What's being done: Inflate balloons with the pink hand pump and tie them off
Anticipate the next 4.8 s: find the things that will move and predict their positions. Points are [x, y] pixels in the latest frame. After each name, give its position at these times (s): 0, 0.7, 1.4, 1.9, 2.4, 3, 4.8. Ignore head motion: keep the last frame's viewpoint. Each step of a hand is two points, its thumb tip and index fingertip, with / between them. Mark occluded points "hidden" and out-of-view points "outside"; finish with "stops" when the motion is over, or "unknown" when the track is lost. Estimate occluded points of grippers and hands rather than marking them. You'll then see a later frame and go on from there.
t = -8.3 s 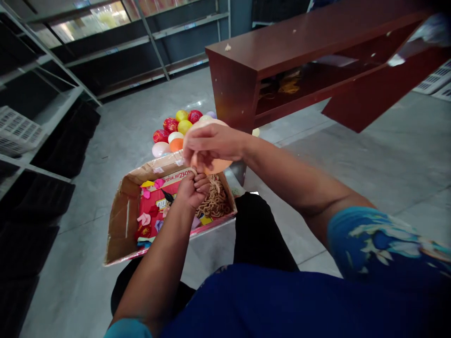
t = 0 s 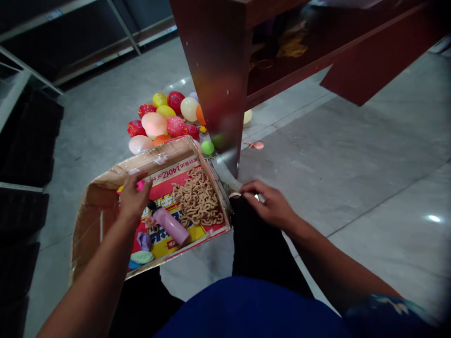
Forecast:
pink hand pump: [170, 225] [170, 225] [170, 225] [170, 225] [170, 225] [170, 228] [171, 212]
lavender balloon: [144, 241] [144, 241] [144, 241] [144, 241] [144, 241] [144, 241] [134, 226]
left hand: [150, 180]/[147, 174] [175, 233]/[181, 227] [176, 224]/[180, 221] [164, 218]/[165, 214] [145, 231]/[154, 225] [97, 237]/[103, 235] [103, 237]/[100, 238]

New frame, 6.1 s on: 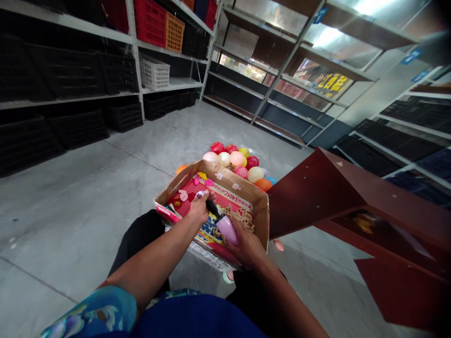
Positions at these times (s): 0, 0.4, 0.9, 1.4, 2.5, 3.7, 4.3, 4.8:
pink hand pump: [226, 229] [226, 228] [224, 227] [232, 231] [231, 228] hidden [232, 233] [219, 219]
lavender balloon: [202, 194] [203, 194] [198, 173] [193, 148] [181, 131] [183, 155] [160, 161] [168, 163]
left hand: [208, 191]/[208, 192] [205, 187]/[209, 191] [203, 183]/[201, 191] [201, 158]/[203, 157] [197, 152]/[192, 149] [206, 176]/[201, 175] [190, 164]/[193, 172] [197, 167]/[195, 181]
right hand: [229, 242]/[229, 216] [229, 243]/[229, 217] [226, 245]/[228, 216] [233, 253]/[234, 228] [233, 250]/[231, 230] unknown

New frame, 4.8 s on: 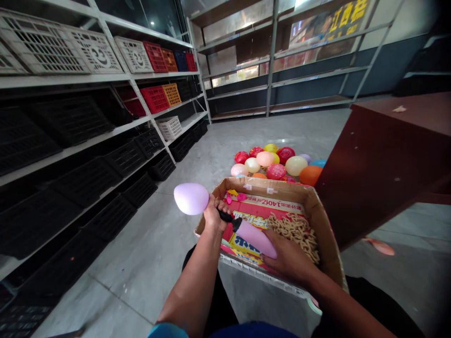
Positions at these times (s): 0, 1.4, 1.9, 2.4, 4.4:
pink hand pump: [255, 238] [268, 242] [264, 238] [284, 248] [264, 234]
lavender balloon: [192, 198] [193, 194] [203, 190] [170, 199] [189, 189]
left hand: [213, 193]/[216, 206] [207, 186]/[211, 197] [232, 191]/[227, 204] [206, 192]/[205, 205] [211, 183]/[211, 196]
right hand: [265, 254]/[260, 235] [279, 267]/[277, 242] [274, 262]/[272, 237] [296, 272]/[288, 242] [274, 256]/[272, 233]

